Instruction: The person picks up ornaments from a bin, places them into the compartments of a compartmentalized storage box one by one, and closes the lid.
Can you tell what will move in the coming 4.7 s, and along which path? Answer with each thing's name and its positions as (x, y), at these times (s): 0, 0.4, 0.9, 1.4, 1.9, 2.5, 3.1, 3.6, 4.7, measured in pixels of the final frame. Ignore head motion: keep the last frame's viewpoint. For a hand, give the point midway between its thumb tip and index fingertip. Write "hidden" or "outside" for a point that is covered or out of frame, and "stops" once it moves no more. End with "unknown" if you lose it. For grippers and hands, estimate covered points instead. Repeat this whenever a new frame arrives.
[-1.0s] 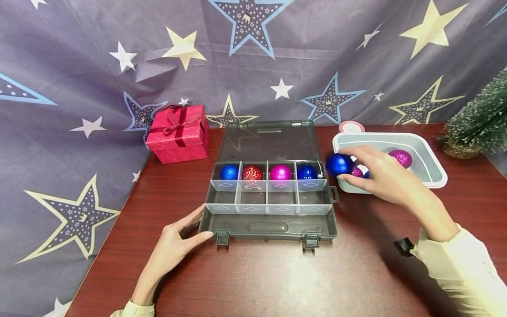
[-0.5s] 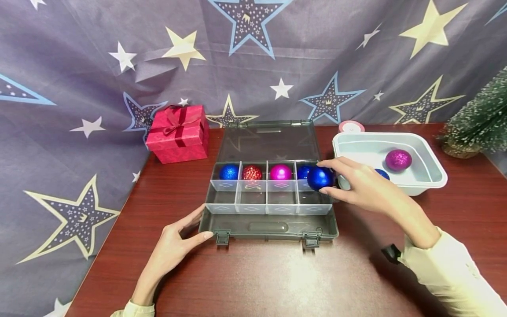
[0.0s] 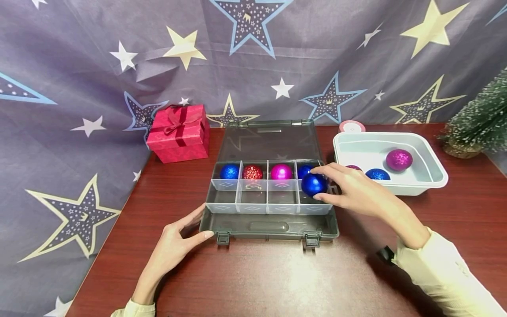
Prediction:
magenta glitter ball ornament: (353, 171) (353, 171) (353, 171) (353, 171) (353, 171) (353, 168) (353, 164) (358, 161) (350, 158)
right hand: (307, 184) (309, 185) (332, 175) (360, 167) (354, 166) (347, 167) (347, 163) (352, 159) (346, 158)

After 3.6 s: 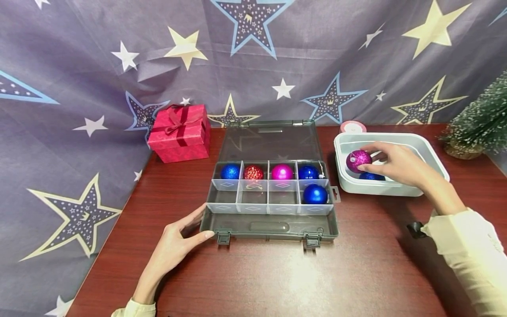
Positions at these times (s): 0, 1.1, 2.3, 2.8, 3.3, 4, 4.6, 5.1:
magenta glitter ball ornament: (359, 161) (350, 159) (309, 170) (294, 176) (289, 182) (282, 196) stops
right hand: (353, 160) (347, 158) (306, 170) (291, 175) (285, 180) (312, 170) (352, 161) (350, 169)

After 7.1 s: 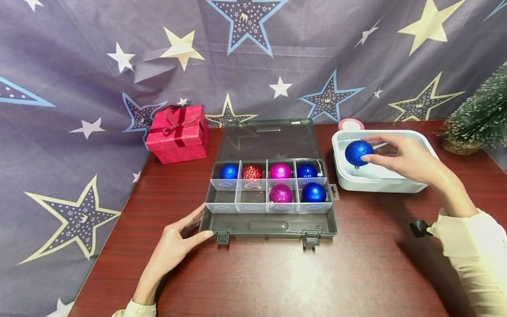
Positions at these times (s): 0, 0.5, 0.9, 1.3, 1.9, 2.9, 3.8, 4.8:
blue glitter ball ornament: (359, 153) (350, 152) (337, 152) (319, 155) (300, 160) (267, 171) (252, 195) (252, 195)
right hand: (357, 151) (349, 150) (336, 150) (317, 152) (296, 157) (263, 167) (250, 176) (329, 155)

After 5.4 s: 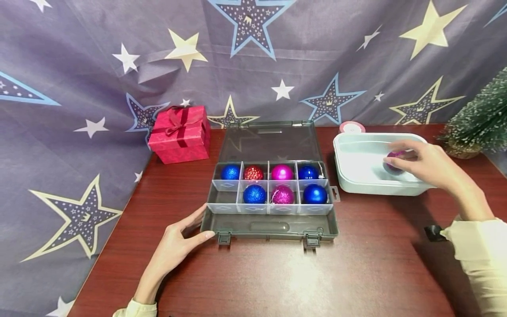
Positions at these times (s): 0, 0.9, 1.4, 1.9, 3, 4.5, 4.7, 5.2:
magenta glitter ball ornament: (398, 160) (398, 160) (382, 162) (377, 159) (349, 153) (287, 159) (281, 161) (264, 168)
right hand: (379, 155) (392, 154) (375, 158) (371, 155) (347, 151) (284, 155) (278, 158) (260, 164)

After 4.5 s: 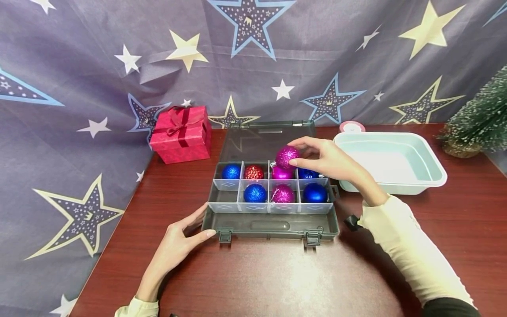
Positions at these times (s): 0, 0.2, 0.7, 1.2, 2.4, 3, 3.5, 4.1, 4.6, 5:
magenta glitter ball ornament: (288, 158) (281, 160) (264, 167) (251, 170) (229, 181) (227, 194) stops
right hand: (284, 155) (278, 157) (261, 164) (248, 168) (224, 178) (224, 178) (246, 166) (290, 135) (308, 117) (304, 119)

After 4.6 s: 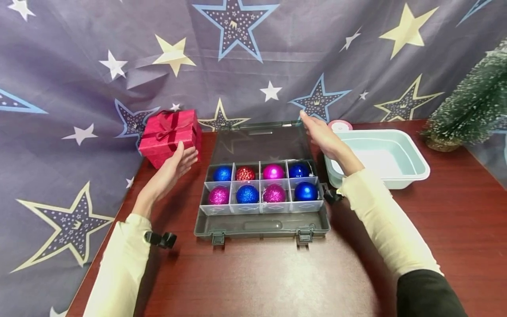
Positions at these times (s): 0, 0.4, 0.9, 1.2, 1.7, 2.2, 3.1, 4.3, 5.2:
translucent gray storage box lid: (261, 142) (261, 142) (261, 142) (261, 142) (261, 142) (260, 142) (260, 130) (257, 126) (257, 162)
left hand: (186, 146) (191, 136) (201, 137) unknown
right hand: (295, 117) (292, 119) (293, 122) (293, 124) (292, 125) (293, 123) (301, 111) (317, 123) (323, 168)

